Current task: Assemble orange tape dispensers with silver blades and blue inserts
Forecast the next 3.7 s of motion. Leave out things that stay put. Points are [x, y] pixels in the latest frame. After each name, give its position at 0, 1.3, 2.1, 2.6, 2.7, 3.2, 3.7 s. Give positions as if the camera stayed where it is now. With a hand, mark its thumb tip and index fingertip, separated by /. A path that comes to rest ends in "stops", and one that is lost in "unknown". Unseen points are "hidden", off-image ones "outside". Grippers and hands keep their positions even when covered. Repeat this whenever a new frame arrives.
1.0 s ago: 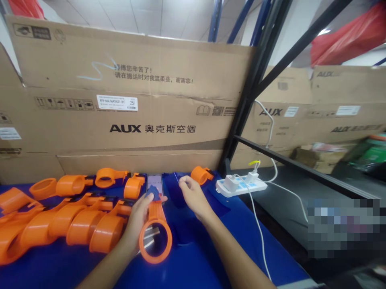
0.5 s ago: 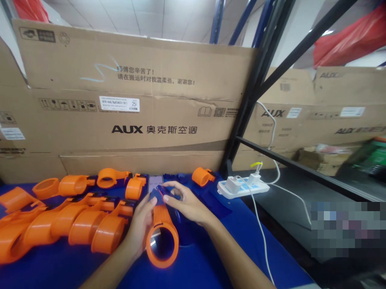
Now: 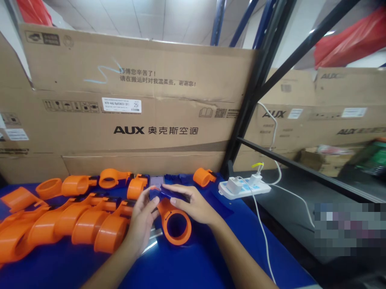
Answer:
orange tape dispenser: [174, 221] [155, 193] [171, 216] [164, 203] [163, 201] [183, 177] [171, 177]
long blue plastic strip: [171, 194] [167, 195] [165, 189] [154, 193] [153, 194] hidden hidden
left hand: [157, 197]/[154, 187] [157, 194]/[146, 184] [160, 197]/[156, 183] [150, 191]/[151, 190] [149, 190]/[150, 192] [179, 240]/[177, 204] outside/[2, 219]
right hand: [171, 198]/[163, 185] [167, 206]/[163, 185] [175, 189]/[176, 205] [169, 219]/[162, 186] [168, 209]/[162, 186] [196, 168]/[195, 179] [183, 176]/[181, 180]

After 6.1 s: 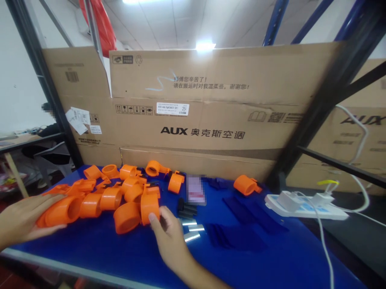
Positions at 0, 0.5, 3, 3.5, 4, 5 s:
orange tape dispenser: [150, 206] [165, 210] stops
orange tape dispenser: hidden hidden [237, 221] [193, 202] [192, 212] [192, 213]
orange tape dispenser: hidden hidden hidden [247, 190] [240, 200] [240, 200]
right hand: [151, 213]/[151, 222] [164, 215]/[159, 217] [237, 176]/[235, 186] [216, 199]/[216, 205] [202, 226]/[202, 229] [230, 184]/[227, 181]

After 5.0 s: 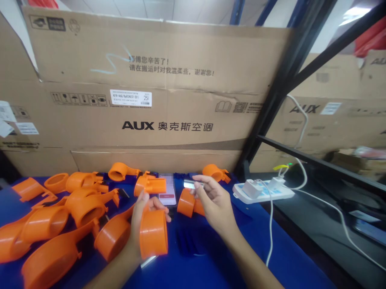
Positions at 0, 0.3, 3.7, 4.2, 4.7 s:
orange tape dispenser: [153, 225] [157, 229] [145, 222] [148, 224] [158, 231]
silver blade: [189, 185] [191, 182] [148, 175] [151, 176] [160, 181]
left hand: [150, 190]/[161, 209] [156, 193]/[163, 212] [137, 187]/[151, 205] [141, 187]/[155, 209] unknown
right hand: [195, 183]/[193, 179] [193, 182]/[193, 179] [162, 239]/[161, 238] [162, 231]/[161, 229] [193, 192]/[190, 186]

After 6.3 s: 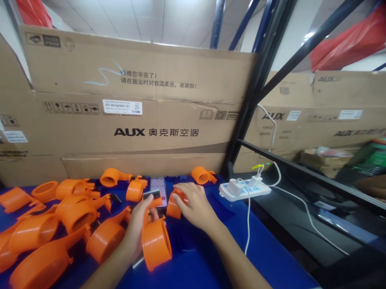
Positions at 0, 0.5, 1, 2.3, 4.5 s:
orange tape dispenser: [156, 238] [158, 241] [158, 240] [161, 242] [155, 264]
small blue insert: hidden hidden hidden [166, 193] [171, 220]
left hand: [153, 194]/[153, 206] [157, 197]/[155, 206] [157, 196]/[156, 205] [159, 200]/[156, 202] unknown
right hand: [176, 194]/[174, 188] [177, 175]/[177, 174] [175, 182]/[175, 178] [167, 187]/[165, 182] [171, 206]/[160, 197]

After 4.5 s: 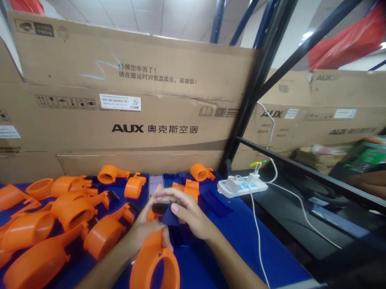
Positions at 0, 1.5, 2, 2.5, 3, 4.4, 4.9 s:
orange tape dispenser: [155, 261] [153, 243] [150, 251] [145, 242] [139, 233] [171, 207] [161, 195]
small blue insert: [171, 217] [146, 197] [143, 201] [138, 196] [133, 191] hidden hidden
long blue plastic strip: hidden hidden [180, 199] [176, 201] [171, 206] [175, 197] [168, 202]
right hand: [171, 203]/[160, 194] [191, 231]/[196, 228] [187, 180]/[185, 183] [186, 183]/[185, 173] [176, 212]/[170, 196] [175, 210]/[176, 187] [169, 212]/[170, 190]

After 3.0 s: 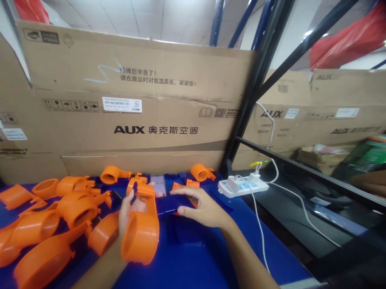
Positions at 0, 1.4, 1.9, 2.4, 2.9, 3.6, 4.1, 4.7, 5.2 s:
orange tape dispenser: [105, 233] [105, 233] [105, 233] [105, 233] [105, 233] [105, 233] [105, 233] [97, 246] [99, 228]
orange tape dispenser: [141, 230] [171, 205] [162, 193] [165, 198] [171, 212] [158, 200] [183, 177] [167, 193] [138, 218]
black roller piece: hidden hidden hidden hidden [158, 179] [156, 168] [183, 157] [163, 166] [135, 193]
long blue plastic strip: [172, 204] [175, 195] [168, 200] [178, 196] [174, 183] [158, 183] hidden hidden hidden
left hand: [138, 189]/[152, 183] [156, 203]/[145, 180] [156, 196]/[143, 184] [162, 208]/[151, 183] [177, 234]/[155, 188] [154, 202]/[147, 179] [154, 237]/[157, 206] [96, 275]/[113, 237] [114, 248]/[127, 225]
right hand: [177, 209]/[171, 194] [176, 208]/[176, 185] [170, 210]/[171, 188] [178, 206]/[180, 181] [185, 187]/[191, 206] [164, 222]/[164, 182] [190, 187]/[187, 166] [177, 204]/[172, 177] [145, 223]/[145, 199]

